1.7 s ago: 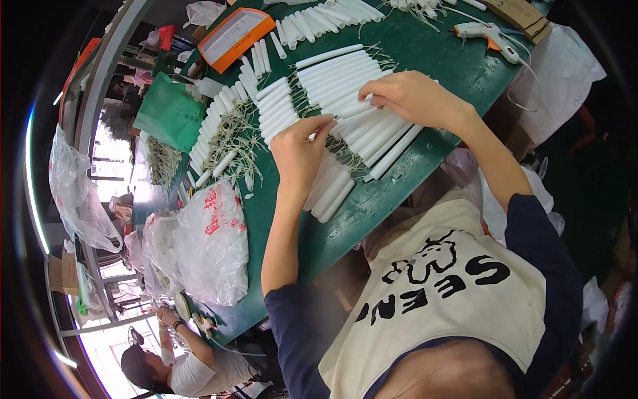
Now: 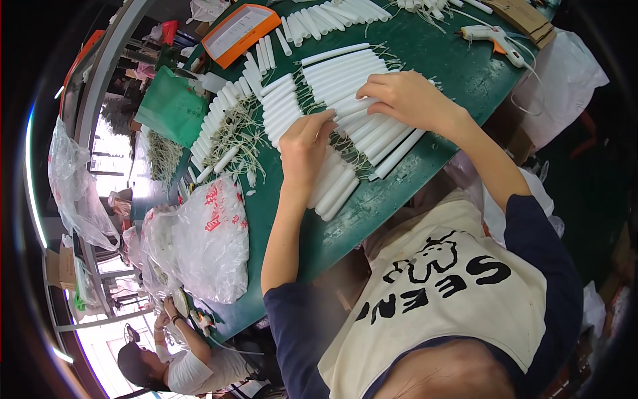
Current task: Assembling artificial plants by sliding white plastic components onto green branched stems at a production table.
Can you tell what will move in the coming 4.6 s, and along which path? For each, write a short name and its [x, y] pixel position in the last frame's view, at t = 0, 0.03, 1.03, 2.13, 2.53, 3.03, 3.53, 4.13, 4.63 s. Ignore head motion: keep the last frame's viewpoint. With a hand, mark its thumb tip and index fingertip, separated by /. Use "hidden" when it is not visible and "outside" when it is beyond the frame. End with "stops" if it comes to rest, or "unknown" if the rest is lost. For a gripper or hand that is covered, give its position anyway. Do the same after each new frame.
long white plastic tube: [283, 41] [283, 41] [283, 41] [283, 41] [283, 41] [283, 41] [282, 39] [275, 50] [346, 122]
left hand: [331, 123]/[330, 112] [331, 123]/[330, 112] [327, 133]/[324, 122] [309, 151]/[304, 138] [307, 157]/[307, 145] [286, 120]/[288, 118] [290, 51]/[287, 49] [247, 74]/[247, 70] [235, 144]/[228, 135]
right hand: [373, 109]/[370, 97] [372, 109]/[369, 96] [369, 107]/[360, 100] [370, 108]/[364, 103] [368, 108]/[364, 103] [369, 107]/[364, 101] [391, 103]/[384, 93] [375, 97]/[360, 75] [366, 121]/[359, 111]

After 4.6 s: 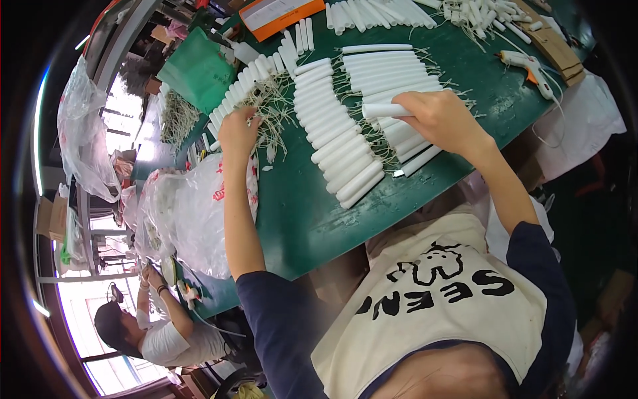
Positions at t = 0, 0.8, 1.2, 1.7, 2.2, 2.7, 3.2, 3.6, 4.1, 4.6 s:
long white plastic tube: [397, 110] [412, 107] [413, 108] [405, 107] [313, 80] [294, 87] [308, 71] [314, 55] [374, 49] [401, 59]
short white tube with stem: [217, 144] [199, 90] [228, 105] [228, 104] [262, 120] [263, 125] [253, 126] [195, 103] [291, 60] [335, 127]
left hand: [262, 115]/[256, 104] [196, 92]/[199, 86] [222, 104]/[220, 101] [227, 107]/[227, 98] [265, 121]/[267, 106] [267, 124]/[268, 113] [254, 127]/[256, 115] [193, 109]/[192, 92] [290, 65]/[290, 52] [326, 129]/[326, 121]
right hand: [404, 116]/[401, 105] [415, 114]/[413, 104] [416, 114]/[416, 105] [407, 114]/[406, 105] [317, 98]/[314, 84] [302, 97]/[302, 88] [312, 85]/[313, 80] [306, 75]/[303, 63] [359, 55]/[337, 58] [399, 76]/[402, 73]

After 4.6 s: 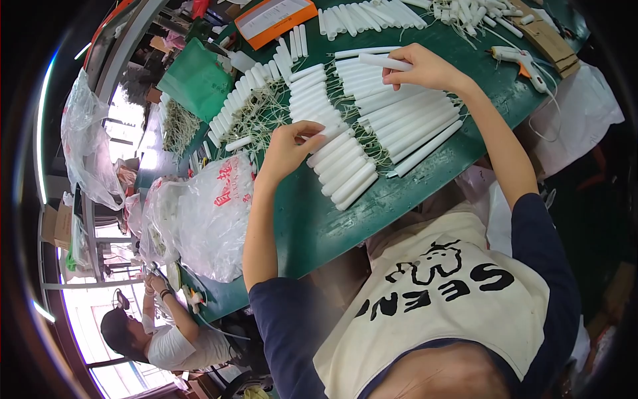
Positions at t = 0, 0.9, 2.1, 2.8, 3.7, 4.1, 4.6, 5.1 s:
long white plastic tube: [386, 63] [406, 67] [406, 76] [412, 65] [422, 72] [399, 84] [387, 95] [385, 95]
left hand: [319, 136]/[319, 128] [244, 121]/[243, 118] [204, 112]/[189, 101] [392, 90]/[391, 85] [361, 77]/[361, 75] [356, 99]/[353, 93] stops
right hand: [387, 79]/[390, 77] [412, 79]/[415, 74] [414, 88]/[415, 81] [413, 75]/[417, 64] [426, 80]/[424, 67] [406, 90]/[404, 76] [397, 98]/[393, 87] [391, 97]/[389, 85]

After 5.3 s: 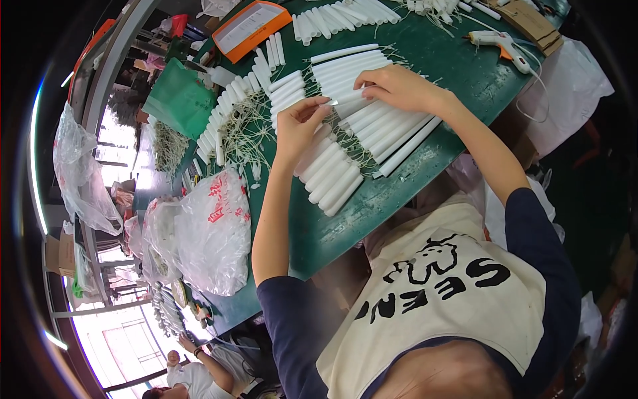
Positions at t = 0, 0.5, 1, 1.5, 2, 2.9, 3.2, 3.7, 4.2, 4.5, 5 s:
short white tube with stem: [219, 150] [219, 150] [219, 150] [219, 150] [219, 150] [219, 150] [219, 150] [221, 140] [159, 115] [247, 84] [288, 87]
long white plastic tube: [269, 55] [269, 55] [269, 55] [269, 55] [271, 53] [292, 41] [356, 68] [364, 80] [380, 66] [386, 44] [367, 83]
left hand: [328, 108]/[328, 99] [328, 110]/[327, 101] [327, 132]/[324, 123] [309, 123]/[310, 118] [278, 69]/[277, 64] [272, 65]/[267, 64] [309, 126]/[304, 115] [224, 146]/[219, 149] [167, 122]/[164, 126] [245, 102]/[242, 94] [288, 104]/[281, 95]
right hand: [365, 94]/[362, 86] [362, 101]/[357, 90] [368, 103]/[360, 93] [365, 102]/[363, 97] [365, 105]/[361, 97] [356, 90]/[351, 86] [364, 56]/[343, 68] [361, 68]/[351, 84] [372, 59]/[361, 75] [399, 39]/[384, 61] [368, 103]/[376, 93]

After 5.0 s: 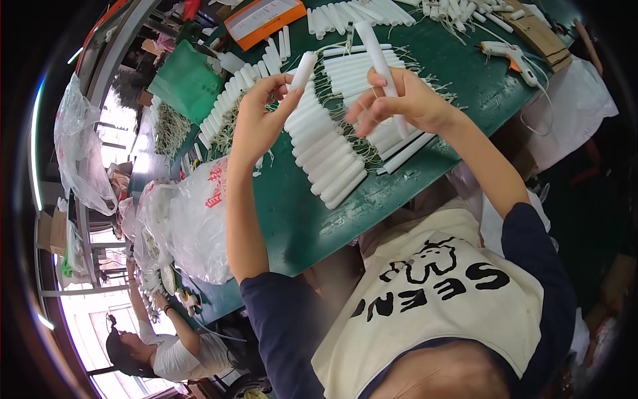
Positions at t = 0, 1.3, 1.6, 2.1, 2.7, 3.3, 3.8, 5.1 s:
long white plastic tube: [384, 77] [440, 42] [435, 48] [425, 65] [431, 61] [413, 73] [404, 77] [371, 94]
left hand: [299, 92]/[293, 84] [390, 71]/[391, 72] [370, 61]/[370, 60] [368, 64]/[369, 64] [362, 63]/[362, 63] [356, 90]/[353, 67] [348, 110]/[348, 106] [325, 101]/[326, 96]
right hand: [382, 97]/[389, 89] [428, 72]/[447, 70] [426, 71]/[449, 68] [420, 77]/[437, 72] [425, 73]/[443, 69] [413, 85]/[423, 68] [406, 87]/[412, 73] [376, 95]/[377, 87]

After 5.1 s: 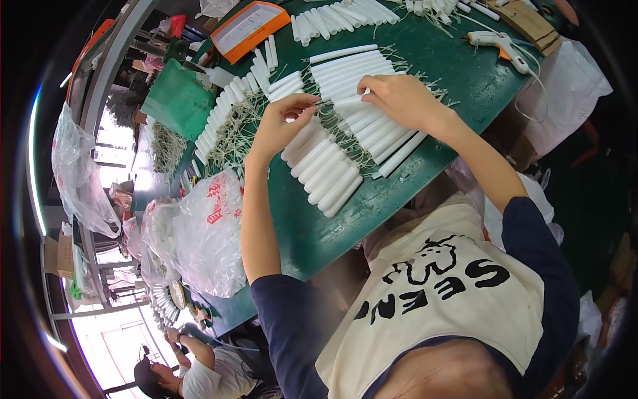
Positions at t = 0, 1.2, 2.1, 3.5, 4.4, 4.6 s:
left hand: [315, 111]/[316, 105] [311, 108]/[309, 104] [314, 107]/[313, 101] [319, 108]/[321, 101] [328, 41]/[325, 39] [314, 37]/[312, 34]
right hand: [365, 99]/[366, 91] [355, 97]/[359, 90] [353, 105]/[348, 88] [358, 102]/[352, 97] [355, 101]/[357, 99] [357, 88]/[356, 83]

